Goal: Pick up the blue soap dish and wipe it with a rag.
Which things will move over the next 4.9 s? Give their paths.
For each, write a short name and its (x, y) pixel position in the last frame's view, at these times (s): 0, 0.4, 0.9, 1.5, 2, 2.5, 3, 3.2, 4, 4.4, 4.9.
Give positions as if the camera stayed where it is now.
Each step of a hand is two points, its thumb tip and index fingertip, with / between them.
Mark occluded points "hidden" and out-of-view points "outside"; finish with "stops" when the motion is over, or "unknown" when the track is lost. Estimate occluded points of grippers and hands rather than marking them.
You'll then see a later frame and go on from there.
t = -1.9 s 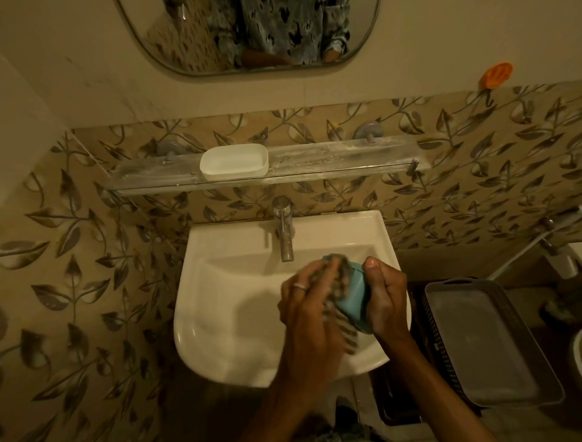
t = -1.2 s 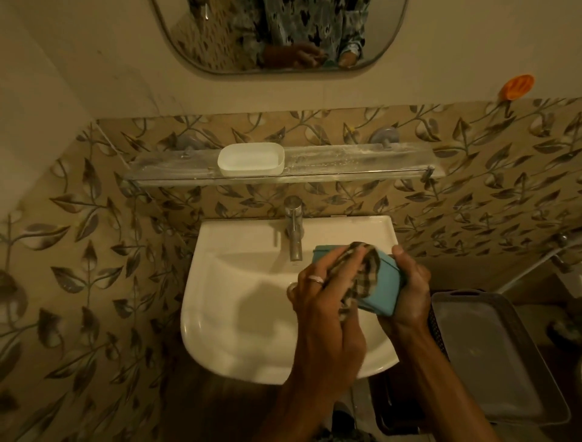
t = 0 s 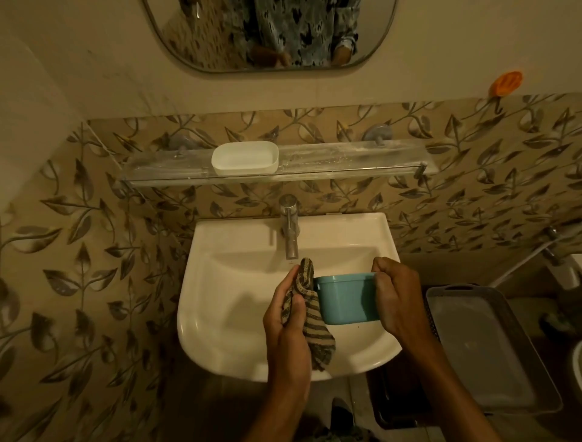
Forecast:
blue plastic soap dish: (348, 298) (348, 302) (348, 278) (360, 277) (357, 289) (350, 293) (356, 296) (372, 278) (378, 288) (354, 296) (355, 302)
checkered rag: (311, 314) (318, 318) (288, 289) (352, 290) (335, 281) (309, 272) (314, 283) (382, 342) (296, 337) (346, 269) (344, 280)
left hand: (298, 294)/(301, 268) (305, 295)/(312, 268) (285, 269)/(290, 240) (344, 298)/(360, 261) (323, 283)/(339, 247) (306, 274)/(321, 247) (313, 287)/(327, 254) (377, 337)/(405, 314) (287, 303)/(305, 286) (335, 268)/(347, 238) (336, 303)/(354, 267)
right hand: (377, 270)/(374, 288) (349, 272)/(361, 292) (381, 247)/(373, 280) (392, 257)/(381, 286) (386, 260)/(375, 287) (387, 269)/(374, 295) (392, 273)/(384, 302) (399, 265)/(380, 271) (422, 264)/(381, 266) (378, 260)/(348, 269) (381, 267)/(350, 277)

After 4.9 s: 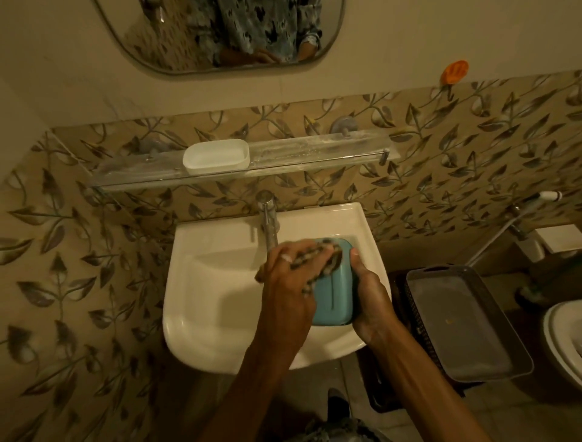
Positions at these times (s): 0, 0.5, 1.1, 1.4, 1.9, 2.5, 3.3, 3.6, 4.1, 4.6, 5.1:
blue plastic soap dish: (331, 284) (335, 283) (326, 277) (331, 284) (324, 291) (306, 271) (323, 291) (312, 300) (324, 300) (327, 296) (328, 290)
checkered rag: (316, 263) (333, 294) (345, 292) (307, 295) (303, 275) (275, 329) (248, 280) (304, 285) (324, 298) (335, 324) (317, 283)
left hand: (311, 286)/(325, 250) (323, 300)/(352, 273) (340, 334)/(327, 313) (310, 280)/(319, 250) (309, 257)/(322, 231) (282, 282)/(276, 266) (251, 267)/(244, 231) (310, 283)/(293, 258) (319, 298)/(326, 285) (334, 330)/(341, 317) (325, 283)/(319, 276)
right hand: (353, 250)/(324, 261) (365, 258)/(334, 265) (357, 262)/(327, 268) (358, 256)/(331, 262) (345, 257)/(319, 266) (289, 318)/(278, 299) (342, 270)/(312, 277) (322, 281)/(295, 285) (334, 276)/(312, 280) (343, 280)/(324, 285) (341, 273)/(319, 275)

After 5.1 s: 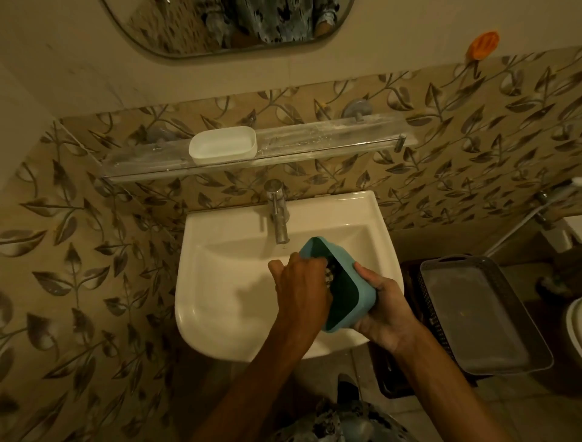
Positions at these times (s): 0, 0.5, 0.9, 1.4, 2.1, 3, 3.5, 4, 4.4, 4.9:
blue plastic soap dish: (337, 284) (334, 282) (333, 276) (345, 268) (329, 272) (326, 252) (330, 271) (329, 272) (328, 271) (331, 278)
checkered rag: (326, 276) (319, 272) (346, 303) (329, 287) (333, 327) (314, 297) (310, 302) (349, 330) (337, 299) (333, 305)
left hand: (334, 276)/(328, 269) (325, 277)/(325, 263) (355, 302)/(361, 289) (333, 295)/(333, 278) (334, 320)/(343, 295) (317, 304)/(323, 273) (305, 310)/(319, 279) (342, 314)/(358, 295) (330, 300)/(341, 274) (328, 313)/(334, 291)
right hand: (351, 268)/(328, 268) (342, 259)/(320, 260) (349, 263)/(327, 263) (368, 260)/(342, 244) (350, 266)/(326, 236) (371, 239)/(316, 249) (358, 263)/(321, 252) (350, 267)/(313, 240) (355, 259)/(313, 233) (356, 269)/(316, 240)

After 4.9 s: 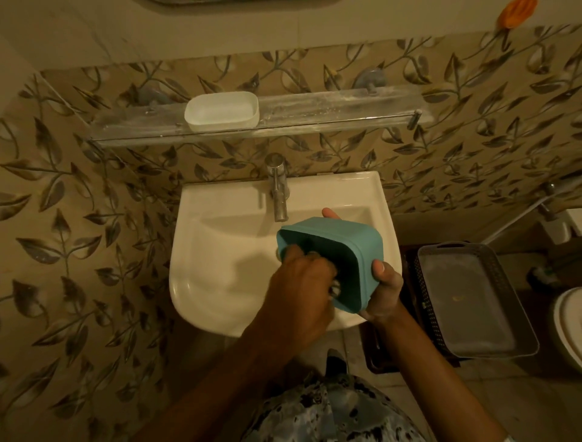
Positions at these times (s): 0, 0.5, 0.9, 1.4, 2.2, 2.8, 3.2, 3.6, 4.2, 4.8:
blue plastic soap dish: (333, 260) (340, 233) (323, 222) (338, 244) (344, 247) (338, 252) (330, 216) (339, 253) (331, 249) (334, 240)
checkered rag: (333, 287) (329, 312) (326, 290) (339, 304) (363, 326) (350, 331) (313, 284) (308, 300) (352, 308) (362, 323)
left hand: (327, 295)/(334, 274) (337, 279)/(336, 242) (313, 280)/(328, 257) (319, 302)/(322, 271) (348, 326)/(356, 316) (340, 326)/(359, 325) (314, 285)/(329, 247) (308, 293)/(321, 250) (358, 295)/(372, 287) (366, 270)/(375, 255)
right hand: (360, 252)/(319, 219) (348, 243)/(329, 213) (380, 221)/(316, 229) (375, 228)/(334, 220) (380, 242)/(337, 230) (372, 246)/(332, 235) (363, 230)/(337, 217) (383, 236)/(333, 228) (368, 234)/(330, 219) (369, 229)/(336, 211)

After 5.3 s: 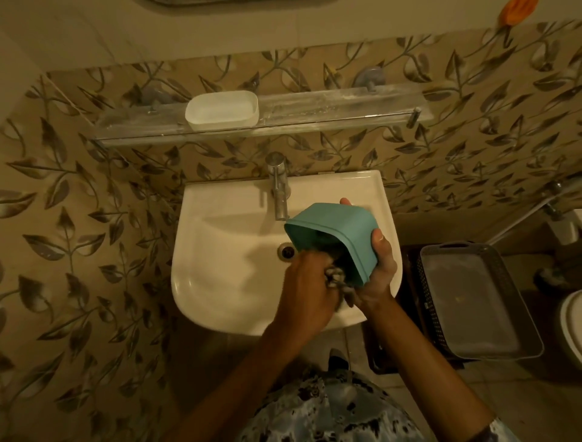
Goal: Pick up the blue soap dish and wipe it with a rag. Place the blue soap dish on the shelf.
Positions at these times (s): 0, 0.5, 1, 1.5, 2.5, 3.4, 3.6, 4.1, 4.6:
blue plastic soap dish: (333, 241) (375, 221) (365, 235) (355, 226) (302, 89) (298, 100) (296, 99) (299, 95) (299, 95)
checkered rag: (336, 278) (274, 251) (244, 175) (261, 167) (261, 167) (261, 167) (261, 167) (261, 167) (246, 155)
left hand: (336, 278)/(342, 264) (267, 243)/(270, 228) (240, 181)/(231, 182) (271, 214)/(269, 201) (279, 104)/(244, 51) (283, 114)/(254, 76) (269, 117)/(258, 79) (245, 200)/(235, 189) (227, 174)/(228, 180)
right hand: (365, 223)/(334, 204) (414, 212)/(378, 202) (402, 212)/(368, 205) (386, 206)/(353, 201) (334, 81)/(336, 62) (324, 89)/(325, 72) (323, 89)/(331, 71) (325, 199)/(323, 191) (303, 216)/(302, 210)

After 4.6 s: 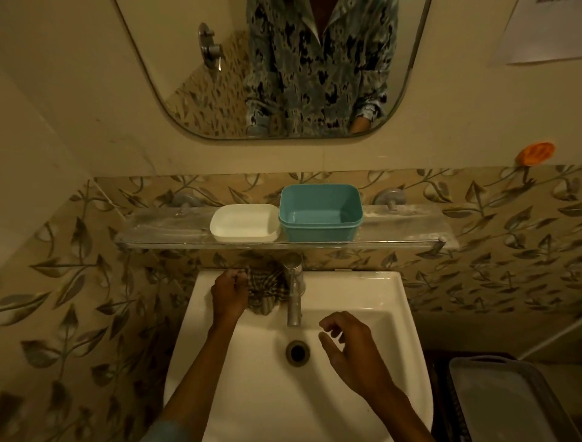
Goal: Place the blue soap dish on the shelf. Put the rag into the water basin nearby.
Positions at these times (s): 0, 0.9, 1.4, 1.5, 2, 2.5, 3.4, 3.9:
checkered rag: (265, 288) outside outside outside outside outside (577, 406) outside
left hand: (243, 273)/(243, 276) (256, 319)/(262, 306) (254, 302)/(256, 298) (250, 302)/(257, 292) (355, 309)/(361, 318) (540, 391)/(541, 395) (515, 415)/(514, 417) outside
right hand: (318, 335)/(318, 329) (275, 275)/(271, 295) (358, 237)/(350, 263) (365, 255)/(359, 273) (519, 323)/(508, 338) outside outside outside

